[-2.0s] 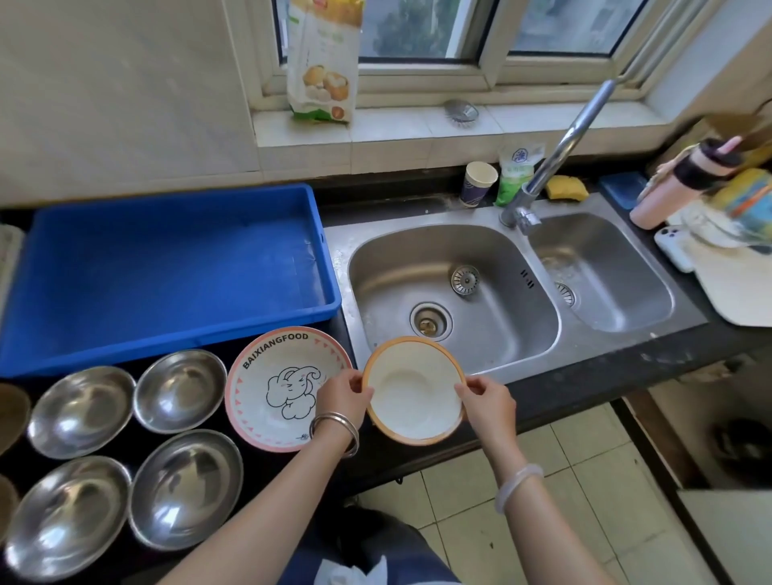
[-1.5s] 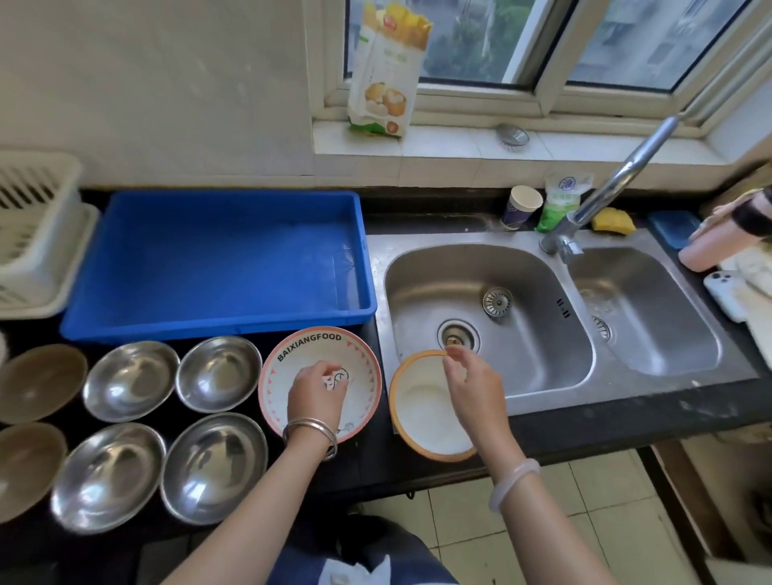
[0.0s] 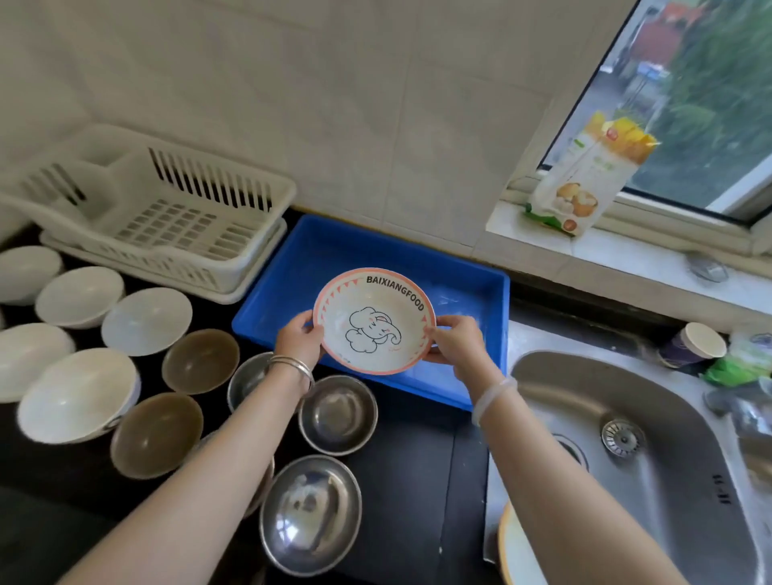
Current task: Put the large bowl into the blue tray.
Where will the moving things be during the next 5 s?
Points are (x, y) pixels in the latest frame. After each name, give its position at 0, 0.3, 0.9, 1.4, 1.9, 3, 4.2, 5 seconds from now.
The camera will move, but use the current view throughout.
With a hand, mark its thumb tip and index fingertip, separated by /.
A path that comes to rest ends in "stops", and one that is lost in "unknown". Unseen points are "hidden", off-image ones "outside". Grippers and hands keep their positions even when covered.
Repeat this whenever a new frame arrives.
large pink-rimmed elephant bowl: (374, 321) (342, 298) (329, 291) (325, 268) (327, 261) (329, 287) stops
large orange-rimmed bowl: (519, 549) (519, 549) (519, 549) (519, 549) (519, 549) (519, 549) (419, 337) (331, 255)
left hand: (323, 327)/(329, 315) (300, 302)/(308, 293) (293, 308)/(300, 296) (297, 288)/(302, 288) (300, 280)/(305, 278) (473, 440)/(472, 423) (370, 326)/(373, 326) (296, 266)/(297, 257)
right hand: (429, 334)/(424, 325) (389, 316)/(391, 311) (364, 313)/(365, 307) (356, 290)/(361, 289) (358, 284)/(366, 285) (533, 448)/(529, 436) (464, 338)/(460, 356) (374, 263)/(370, 265)

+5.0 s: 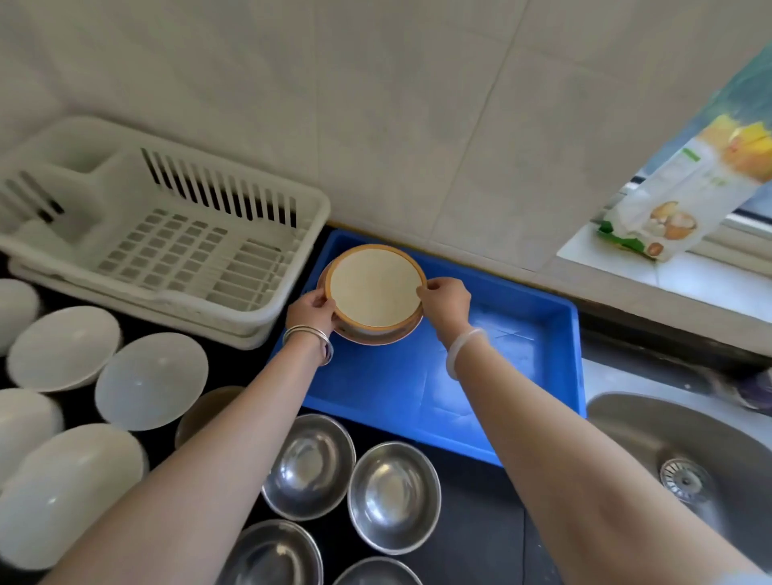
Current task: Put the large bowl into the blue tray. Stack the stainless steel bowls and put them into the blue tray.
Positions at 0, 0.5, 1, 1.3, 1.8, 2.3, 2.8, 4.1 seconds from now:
stainless steel bowl: (394, 497) (394, 497) (394, 497) (394, 497) (409, 498) (448, 533) (430, 561) (476, 369)
stainless steel bowl: (378, 573) (378, 573) (378, 573) (378, 573) outside (403, 565) outside (469, 411)
left hand: (333, 302)/(331, 288) (332, 301)/(328, 287) (337, 414)/(335, 402) (346, 570)/(343, 533) (341, 573)/(358, 556) (369, 542)/(375, 528) (371, 549)/(365, 524) (441, 374)/(438, 354)
right hand: (427, 299)/(425, 303) (422, 289)/(417, 289) (439, 349)/(427, 344) (445, 472)/(440, 478) (451, 507)/(444, 525) (492, 526)/(485, 543) (470, 544)/(472, 557) (510, 365)/(505, 366)

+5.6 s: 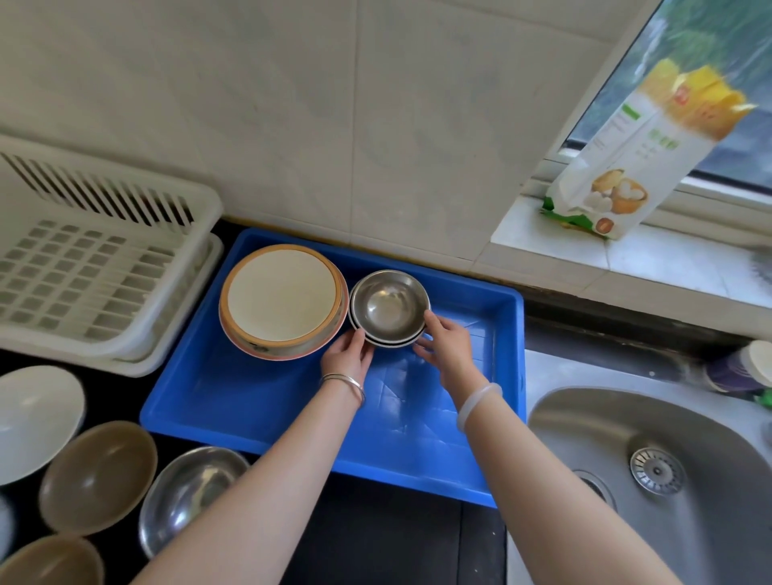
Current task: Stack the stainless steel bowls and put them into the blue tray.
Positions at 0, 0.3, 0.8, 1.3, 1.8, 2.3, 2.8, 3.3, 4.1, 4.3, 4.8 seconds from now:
stainless steel bowl: (390, 305) (387, 335) stops
stainless steel bowl: (189, 497) (189, 497) (189, 497) (204, 513) (212, 575) outside (235, 559) (366, 372) (395, 301) stops
stainless steel bowl: outside outside outside outside outside outside outside (372, 414) (396, 333) stops
left hand: (362, 330)/(365, 323) (356, 350)/(348, 342) (224, 555)/(223, 523) outside outside outside (177, 571)/(183, 538) (314, 377)/(320, 357) (358, 314)/(364, 308) (370, 321)/(356, 297) (334, 363)/(327, 339)
right hand: (426, 314)/(418, 318) (437, 329)/(426, 331) (305, 494)/(295, 495) (249, 520)/(238, 505) (273, 557)/(257, 562) (279, 569)/(273, 575) (285, 546)/(276, 530) (411, 374)/(405, 370) (433, 309)/(423, 315) (432, 310)/(427, 313) (417, 340)/(409, 337)

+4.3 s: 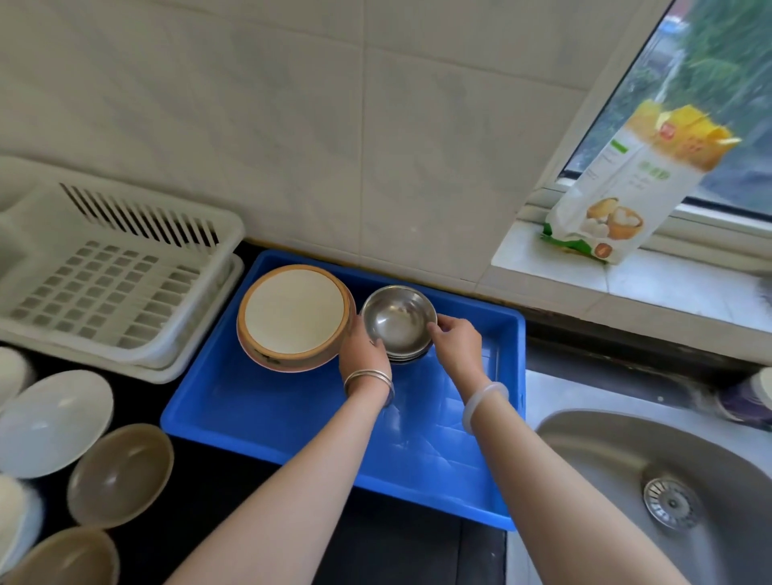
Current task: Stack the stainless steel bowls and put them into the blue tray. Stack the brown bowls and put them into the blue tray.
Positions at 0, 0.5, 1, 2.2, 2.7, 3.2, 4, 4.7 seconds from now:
brown bowl: (121, 474) (121, 474) (121, 474) outside outside (248, 456) (470, 370) (469, 341)
brown bowl: (65, 560) (65, 560) (65, 560) outside outside (271, 496) (464, 400) (465, 371)
left hand: (375, 338)/(363, 314) (339, 375)/(334, 353) outside/(93, 568) outside outside (203, 481)/(205, 473) (440, 387)/(446, 372) (449, 366)/(450, 348)
right hand: (434, 328)/(431, 332) (418, 355)/(411, 353) (191, 489)/(201, 471) (99, 561)/(88, 567) (112, 557)/(98, 553) (306, 458)/(283, 461) (479, 407)/(479, 395) (489, 366)/(489, 357)

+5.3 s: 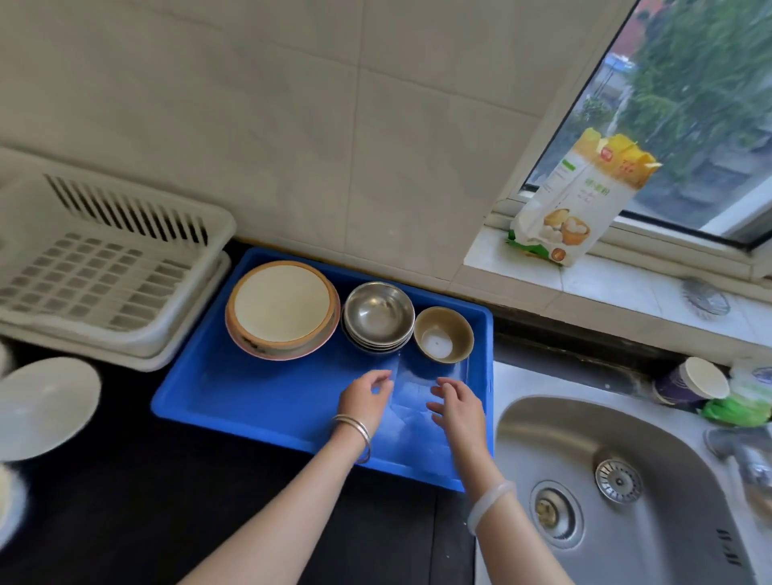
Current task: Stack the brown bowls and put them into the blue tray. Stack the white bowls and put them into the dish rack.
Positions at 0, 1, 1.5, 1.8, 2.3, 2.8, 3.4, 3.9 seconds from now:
white bowl: (46, 408) (56, 401) outside outside outside outside outside (40, 222)
white bowl with dark marking: (10, 504) (10, 504) (2, 498) outside (19, 549) (16, 552) outside (78, 258)
left hand: (387, 380)/(388, 371) outside outside outside outside outside outside outside
right hand: (447, 386)/(434, 379) (76, 431)/(92, 417) (43, 432)/(9, 429) outside (3, 494)/outside outside outside (77, 221)/(88, 218)

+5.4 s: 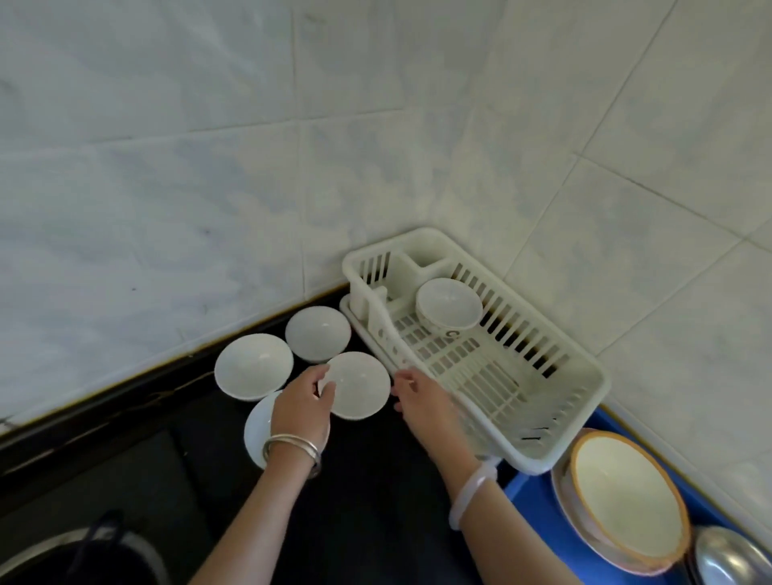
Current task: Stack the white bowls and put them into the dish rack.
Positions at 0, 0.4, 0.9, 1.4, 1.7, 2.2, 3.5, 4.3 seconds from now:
white bowl: (357, 385) (354, 385) (344, 377) (290, 422) (288, 428) (288, 429) (514, 365) (518, 364)
white bowl: (265, 431) (286, 430) (287, 431) (282, 469) (292, 470) (288, 472) (511, 396) (514, 394)
left hand: (330, 381)/(328, 363) (255, 446)/(238, 414) (253, 446)/(246, 422) (242, 430)/(250, 424) (254, 446)/(254, 429) (255, 444)/(253, 425) (484, 363)/(487, 358) (477, 354)/(487, 349)
right hand: (399, 377)/(393, 372) (377, 405)/(372, 409) (375, 393)/(366, 384) (330, 418)/(325, 423) (326, 422)/(323, 427) (312, 418)/(315, 404) (531, 337)/(533, 357) (544, 340)/(536, 350)

